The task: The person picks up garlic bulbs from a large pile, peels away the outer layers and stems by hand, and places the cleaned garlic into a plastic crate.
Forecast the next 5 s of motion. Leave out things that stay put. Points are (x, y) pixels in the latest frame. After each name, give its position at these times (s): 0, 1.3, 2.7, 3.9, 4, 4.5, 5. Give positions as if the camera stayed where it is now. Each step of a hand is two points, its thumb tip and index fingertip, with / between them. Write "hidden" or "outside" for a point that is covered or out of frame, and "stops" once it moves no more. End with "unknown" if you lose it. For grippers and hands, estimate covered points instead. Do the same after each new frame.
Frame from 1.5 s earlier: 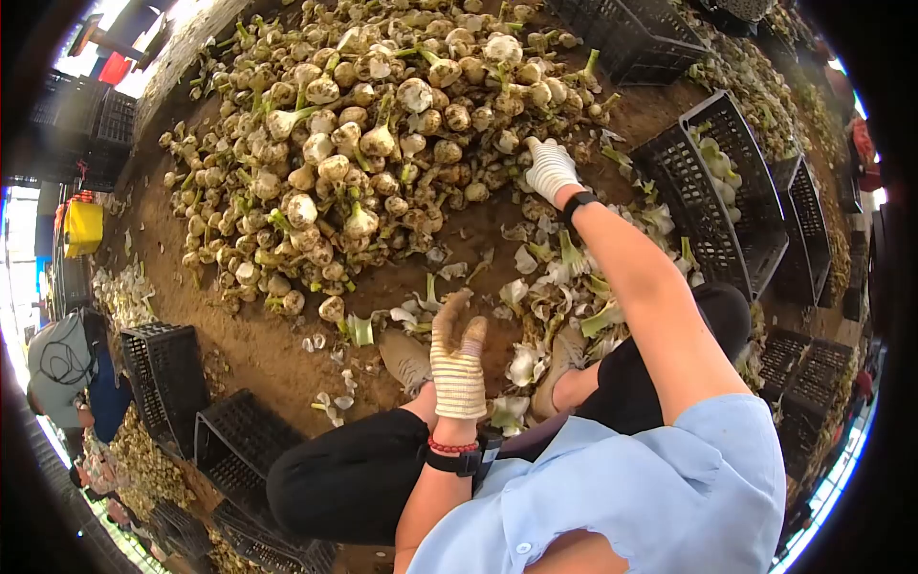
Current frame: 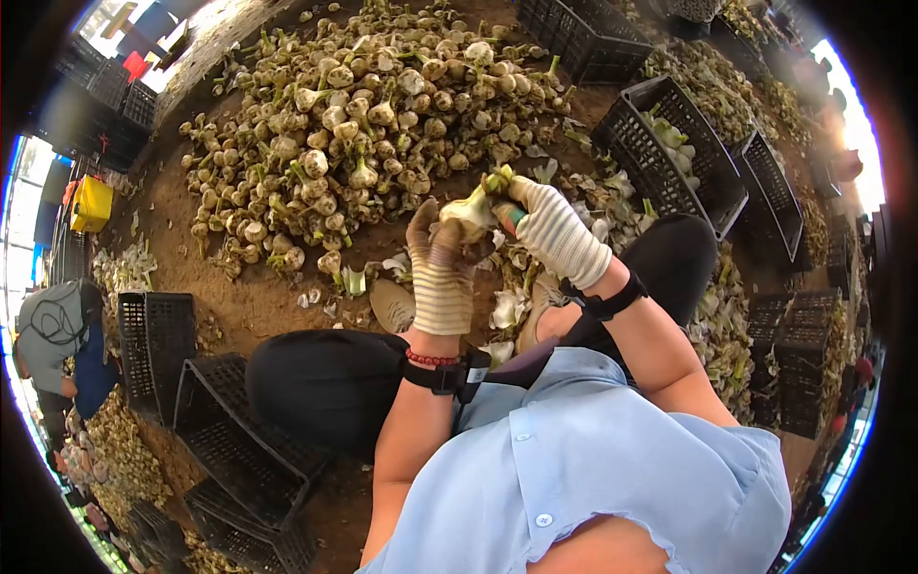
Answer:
garlic bulb with green stem: (470, 214) (486, 217) (485, 218) (577, 79) (607, 4) hidden hidden
garlic bulb with dry stem: hidden hidden hidden hidden hidden (510, 135) (440, 206)
left hand: (460, 225)/(432, 202) (474, 224)/(468, 212) (467, 244)/(461, 239) (460, 224)/(432, 192) (458, 228)/(433, 202) (454, 219)/(438, 206) (456, 208)/(432, 194)
right hand: (499, 211)/(491, 199) (539, 212)/(520, 204) (559, 208)/(560, 199) (571, 78)/(575, 86) (615, 21)/(612, 23) (500, 160)/(507, 142) (473, 209)/(456, 188)

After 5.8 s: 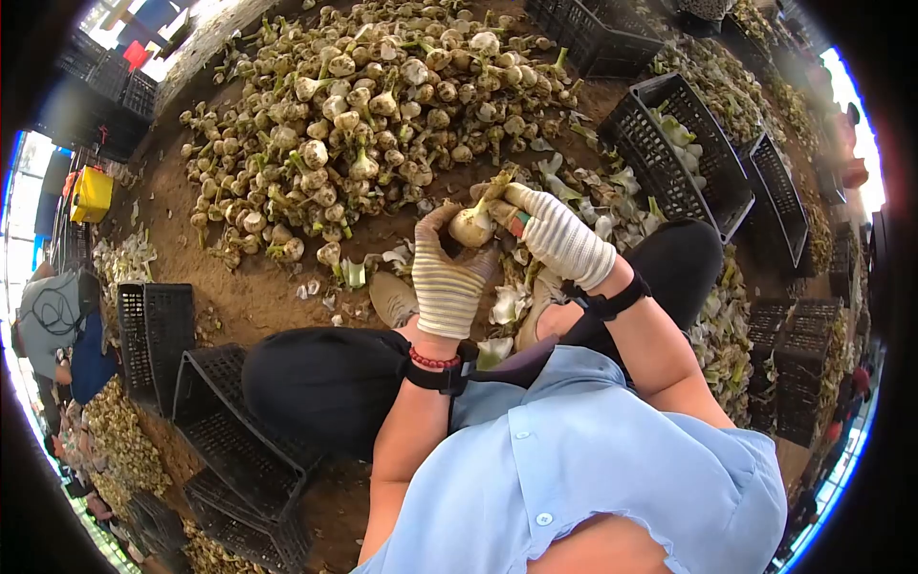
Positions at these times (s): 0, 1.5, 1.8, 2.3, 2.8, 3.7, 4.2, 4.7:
garlic bulb with dry stem: (472, 225) (494, 219) (499, 218) (504, 213) (504, 220) (507, 221) (529, 206) hidden
left hand: (501, 246)/(460, 209) (490, 234)/(482, 221) (488, 241)/(482, 227) (500, 238)/(492, 224) (487, 242)/(483, 235) (491, 247)/(496, 237) (500, 224)/(480, 189) (473, 214)/(454, 195)
right hand: (495, 214)/(482, 197) (528, 218)/(532, 198) (537, 213)/(539, 202) (522, 232)/(523, 212) (594, 179)/(594, 167) (535, 234)/(532, 216) (530, 212)/(524, 190) (528, 124)/(528, 119)

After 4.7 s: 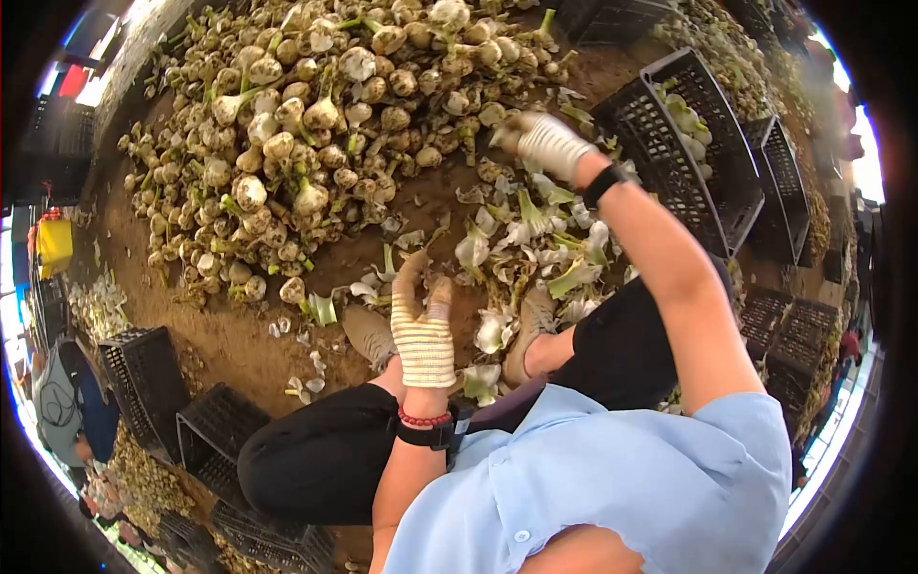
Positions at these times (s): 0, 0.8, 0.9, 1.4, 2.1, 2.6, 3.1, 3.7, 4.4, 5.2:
garlic bulb with pale stem: hidden (436, 316) (436, 323) (448, 371) (458, 361) (465, 338) (475, 345) (491, 351) (583, 153) hidden
left hand: (447, 286)/(421, 257) (458, 343)/(419, 300) (458, 344)/(418, 310) (471, 375)/(424, 353) (481, 377)/(436, 348) (442, 342)/(438, 329) (462, 356)/(454, 347) (468, 372)/(465, 370) (473, 319)/(438, 284) (420, 290)/(408, 273)
right hand: (512, 127)/(511, 116) (529, 275)/(504, 245) (527, 266)/(521, 232) (472, 404)/(434, 336) (488, 356)/(470, 339) (499, 358)/(484, 338) (537, 316)/(535, 283) (537, 301)/(547, 288) (582, 156)/(582, 172) (497, 121)/(502, 100)

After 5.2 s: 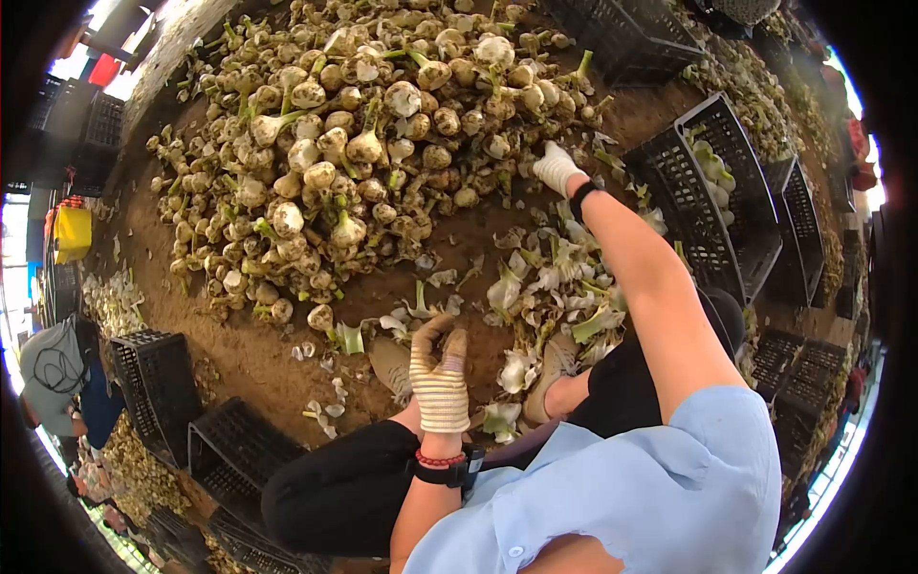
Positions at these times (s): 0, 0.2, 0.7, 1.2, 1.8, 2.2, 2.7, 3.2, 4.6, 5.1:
large garlic bulb with green stem: (545, 149) (486, 224) (489, 376) (499, 392) (520, 387) (523, 382) (531, 411) (548, 365) hidden hidden
small dirty garlic bulb: hidden hidden hidden hidden hidden hidden hidden hidden (499, 369) (510, 407)
left hand: (460, 337)/(448, 319) (460, 333)/(451, 309) (503, 389)/(459, 362) (513, 414)/(471, 388) (491, 382)/(488, 372) (510, 389)/(504, 365) (493, 421)/(493, 396) (508, 377)/(497, 350) (510, 395)/(487, 352) (528, 422)/(497, 399)
right hand: (535, 165)/(540, 144) (499, 238)/(500, 205) (537, 384)/(494, 346) (529, 384)/(514, 359) (545, 396)/(531, 379) (549, 405)/(544, 386) (600, 308)/(594, 292) (548, 391)/(540, 326) (537, 358)/(518, 319) (528, 416)/(508, 375)

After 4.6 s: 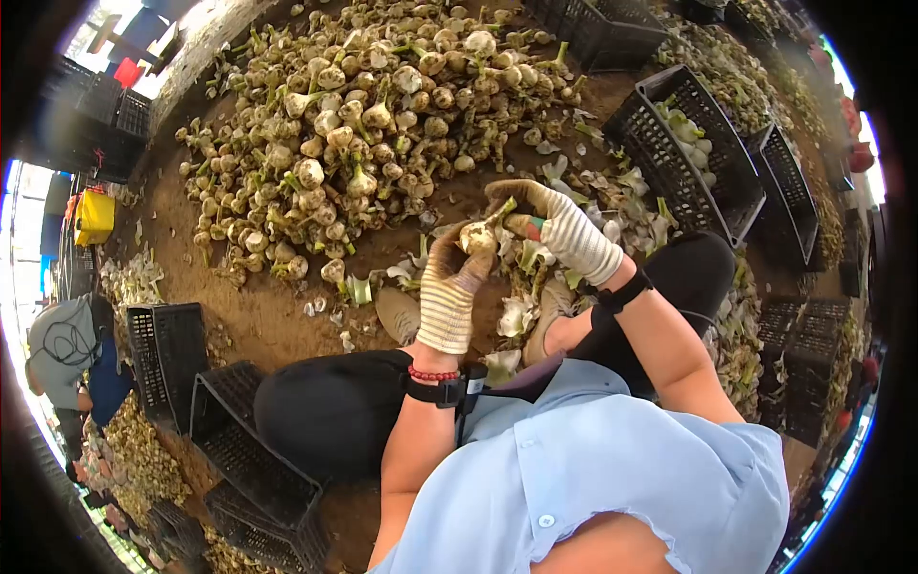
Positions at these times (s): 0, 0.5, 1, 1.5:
small dirty garlic bulb: (479, 237) (488, 259) (486, 263) (480, 253)
left hand: (489, 255)/(470, 227) (509, 287)/(474, 246) (503, 286)/(470, 247) (484, 271)/(457, 238)
right hand: (509, 221)/(491, 193) (501, 253)/(485, 234) (497, 255)/(485, 242) (508, 250)/(499, 235)

